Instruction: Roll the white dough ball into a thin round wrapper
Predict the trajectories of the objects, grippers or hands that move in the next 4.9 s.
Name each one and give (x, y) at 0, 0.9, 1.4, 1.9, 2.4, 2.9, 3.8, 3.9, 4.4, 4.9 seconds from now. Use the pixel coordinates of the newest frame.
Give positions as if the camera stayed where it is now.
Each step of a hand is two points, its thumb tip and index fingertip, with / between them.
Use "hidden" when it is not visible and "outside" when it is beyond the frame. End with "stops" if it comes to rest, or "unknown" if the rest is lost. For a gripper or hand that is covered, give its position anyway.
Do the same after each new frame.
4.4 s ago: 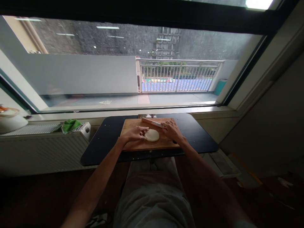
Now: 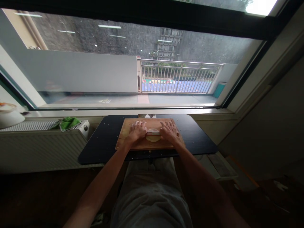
wooden rolling pin with red label: (153, 133) (154, 140) (153, 130) (154, 130) (152, 133) (152, 135) (153, 134) (153, 133) (152, 130) (152, 135)
left hand: (145, 129)/(146, 123) (146, 134)/(145, 130) (147, 122)/(146, 115) (147, 124)/(147, 118) (143, 128)/(141, 120) (143, 130)/(143, 124) (142, 127)/(142, 122) (142, 126)/(142, 121) (142, 123)/(143, 119) (139, 129)/(143, 125)
right hand: (162, 128)/(161, 122) (161, 134)/(161, 130) unknown

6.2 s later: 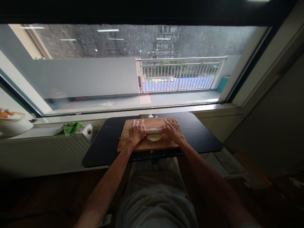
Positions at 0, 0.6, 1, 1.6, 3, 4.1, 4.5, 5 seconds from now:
wooden rolling pin with red label: (154, 131) (154, 130) (154, 136) (154, 133) (154, 138) (154, 128) stops
left hand: (143, 126)/(143, 120) (147, 127)/(147, 123) (147, 133)/(147, 128) (147, 132)/(147, 125) (147, 139)/(147, 134) (149, 128)/(149, 125) stops
right hand: (164, 125)/(165, 119) (163, 127)/(161, 124) (163, 131)/(163, 126) (162, 128)/(162, 120) (162, 138)/(163, 133) (161, 127)/(161, 122) stops

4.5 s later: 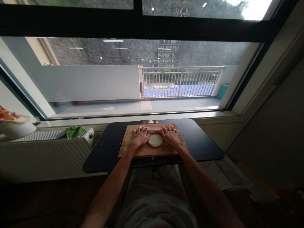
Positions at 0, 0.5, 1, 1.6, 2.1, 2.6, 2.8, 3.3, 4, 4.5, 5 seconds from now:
wooden rolling pin with red label: (155, 131) (155, 132) (155, 131) (155, 137) (155, 136) (155, 134) (155, 134) (155, 136) (155, 141) (155, 141) (155, 137)
left hand: (150, 132)/(149, 130) (149, 132)/(148, 130) (146, 133)/(148, 132) (147, 135)/(147, 136) (146, 130)/(145, 128) (145, 129)/(146, 127) (146, 130)/(147, 128) (147, 132)/(146, 133) (146, 139)/(145, 142) (147, 138)/(146, 136) (147, 131)/(145, 128)
right hand: (161, 132)/(161, 129) (162, 134)/(160, 130) (163, 132)/(162, 131) (165, 136)/(163, 135) (165, 133)/(163, 130) (163, 130)/(163, 125) unknown

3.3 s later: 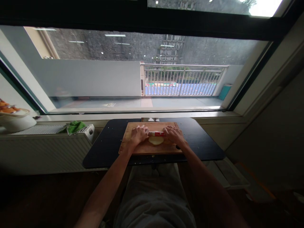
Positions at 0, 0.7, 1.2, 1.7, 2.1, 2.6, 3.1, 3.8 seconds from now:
wooden rolling pin with red label: (155, 134) (155, 139) (156, 138) (156, 135) (155, 131) (155, 130) (155, 135) (155, 141)
left hand: (148, 129)/(146, 130) (146, 136)/(146, 139) (147, 136)/(147, 134) (148, 128)/(146, 125) (147, 125)/(145, 121) (147, 125)/(147, 124) (147, 130)/(148, 130) (149, 140)/(149, 135)
right hand: (165, 131)/(165, 132) (167, 135)/(165, 136) (167, 135)/(165, 133) (166, 130)/(163, 125) (164, 124)/(163, 121) (164, 124)/(163, 122) (165, 131)/(163, 131) (162, 137)/(162, 133)

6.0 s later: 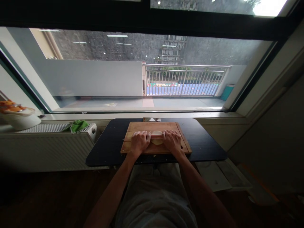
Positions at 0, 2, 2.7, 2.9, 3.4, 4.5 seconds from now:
left hand: (149, 133)/(147, 137) (147, 129)/(148, 128) (147, 135)/(148, 134) (147, 136)/(148, 136) (149, 131)/(148, 132) (147, 127)/(147, 126)
right hand: (163, 131)/(163, 135) (167, 131)/(165, 128) (170, 135)/(168, 135) (170, 136)/(169, 132) (170, 132)/(168, 128) (165, 127)/(165, 126)

